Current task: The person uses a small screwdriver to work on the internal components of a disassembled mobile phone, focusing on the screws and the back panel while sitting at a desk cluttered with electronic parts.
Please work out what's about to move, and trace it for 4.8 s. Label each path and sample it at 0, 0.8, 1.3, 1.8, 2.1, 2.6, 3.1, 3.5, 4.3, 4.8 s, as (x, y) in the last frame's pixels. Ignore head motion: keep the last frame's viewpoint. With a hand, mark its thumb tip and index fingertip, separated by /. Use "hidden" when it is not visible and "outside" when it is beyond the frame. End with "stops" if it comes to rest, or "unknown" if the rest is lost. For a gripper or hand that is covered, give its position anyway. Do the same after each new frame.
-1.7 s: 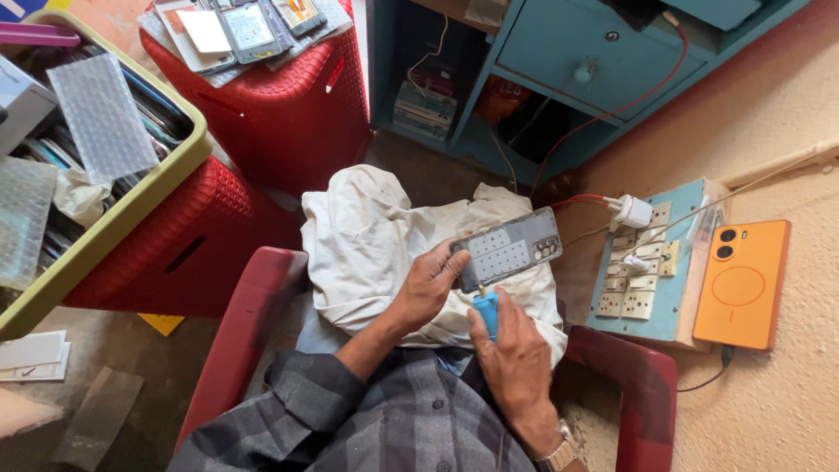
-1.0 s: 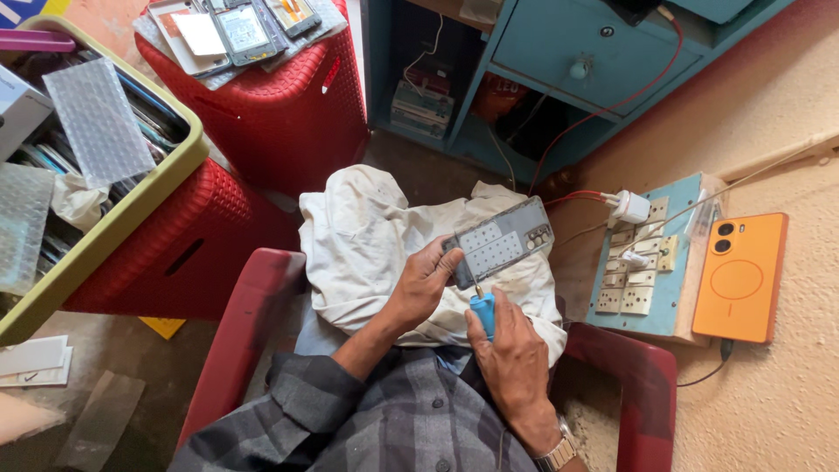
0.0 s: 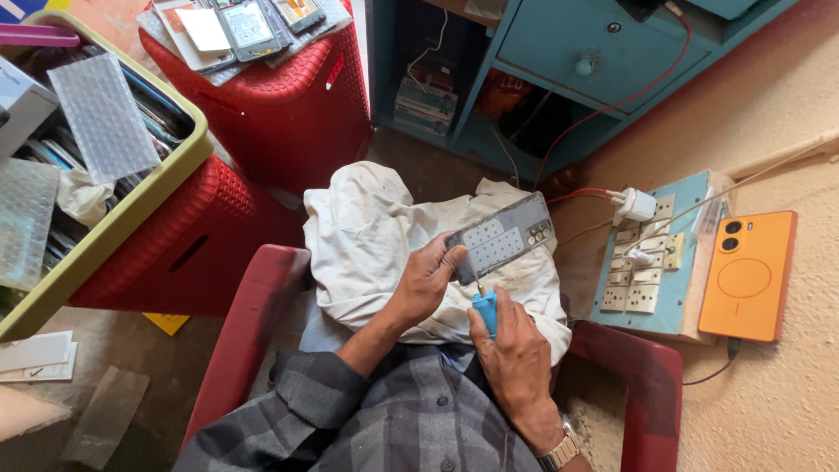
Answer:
blue electric screwdriver tool: (486, 313) (490, 311) (488, 310) (488, 309) (484, 312) (487, 312) (497, 310) (494, 310) (509, 305) (517, 304)
right hand: (472, 316)/(495, 288) (475, 312)/(501, 286) (474, 313)/(502, 285) (473, 312)/(500, 284) (469, 315)/(495, 284) (472, 315)/(498, 286) (481, 311)/(508, 283) (478, 313)/(503, 285) (490, 304)/(516, 278) (499, 302)/(522, 279)

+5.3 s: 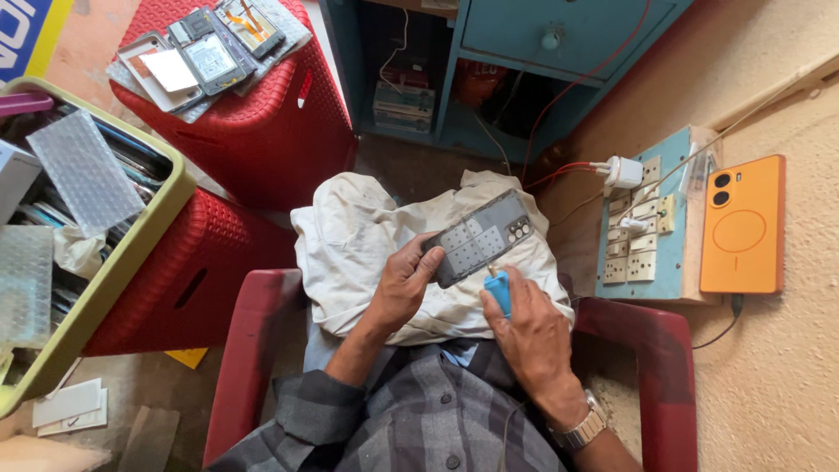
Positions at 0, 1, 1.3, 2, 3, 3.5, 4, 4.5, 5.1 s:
grey phone back panel: (478, 239) (501, 274) (495, 274) (495, 274) (495, 274) (495, 274) (495, 274) (484, 272) (468, 240)
blue electric screwdriver tool: (499, 294) (539, 336) (556, 337) (553, 359) (592, 317) (601, 307) (626, 316) (601, 312) (536, 291)
left hand: (440, 251)/(452, 240) (466, 283)/(460, 251) (477, 289)/(489, 267) (431, 295)/(415, 299) (264, 247)/(259, 241) (258, 224)/(242, 228) (390, 232)/(382, 212) (457, 277)/(450, 258) (439, 244)/(456, 232)
right hand: (482, 294)/(505, 266) (525, 310)/(516, 319) (529, 322)/(522, 317) (536, 352)/(524, 328) (590, 286)/(564, 288) (612, 266)/(578, 259) (653, 279)/(603, 267) (613, 273)/(581, 267) (520, 286)/(536, 272)

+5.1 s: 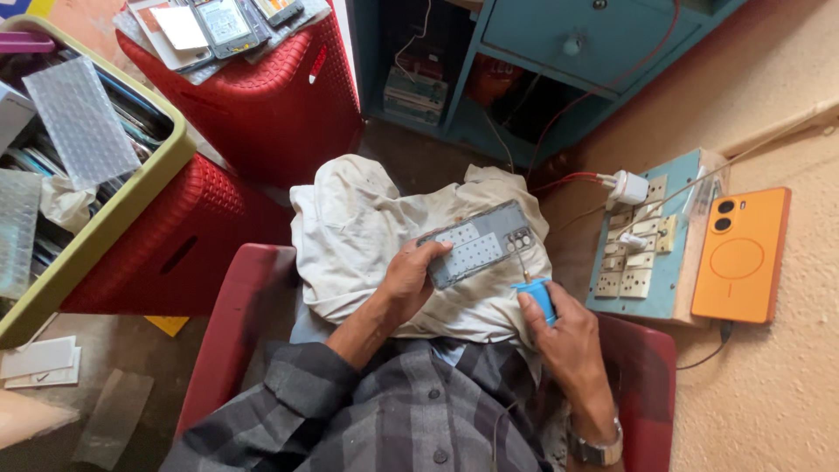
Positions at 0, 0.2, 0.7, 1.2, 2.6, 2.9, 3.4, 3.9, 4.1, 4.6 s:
blue electric screwdriver tool: (537, 302) (514, 310) (496, 313) (493, 311) (484, 312) (485, 311) (482, 316) (484, 317) stops
left hand: (444, 244)/(462, 234) (440, 252)/(459, 224) (436, 253)/(458, 233) (438, 257)/(458, 232) (436, 270)/(456, 227) stops
right hand: (522, 296)/(539, 283) (497, 306)/(514, 286) (480, 310)/(501, 288) (478, 309)/(501, 286) (467, 313)/(491, 285) (468, 312)/(494, 282) (465, 321)/(489, 288) (466, 322)/(489, 288) (466, 319)/(489, 288) (471, 317)/(495, 285)

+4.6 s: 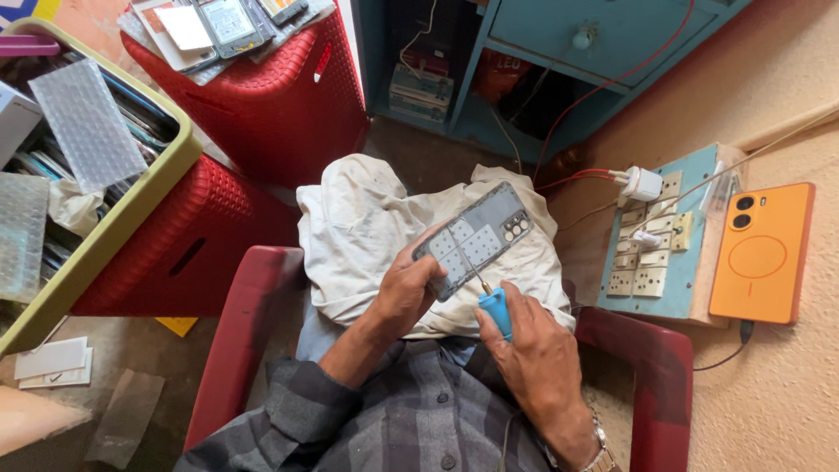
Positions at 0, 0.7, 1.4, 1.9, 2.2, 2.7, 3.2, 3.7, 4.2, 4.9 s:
blue electric screwdriver tool: (497, 312) (501, 307) (500, 308) (503, 308) (511, 302) (504, 300) (489, 306) (486, 312) stops
left hand: (440, 270)/(460, 223) (438, 272)/(457, 223) (435, 271)/(455, 221) (436, 272)/(455, 222) (435, 274)/(456, 222) (436, 273)/(456, 222) (435, 272)/(455, 222) (435, 277)/(454, 220) (433, 285)/(457, 219) (429, 287)/(456, 216)
right hand: (478, 316)/(503, 283) (482, 313)/(509, 278) (484, 311)/(511, 276) (487, 311)/(513, 276) (493, 306)/(519, 274) (486, 305)/(512, 271) (475, 313)/(500, 276) (470, 322)/(493, 281) stops

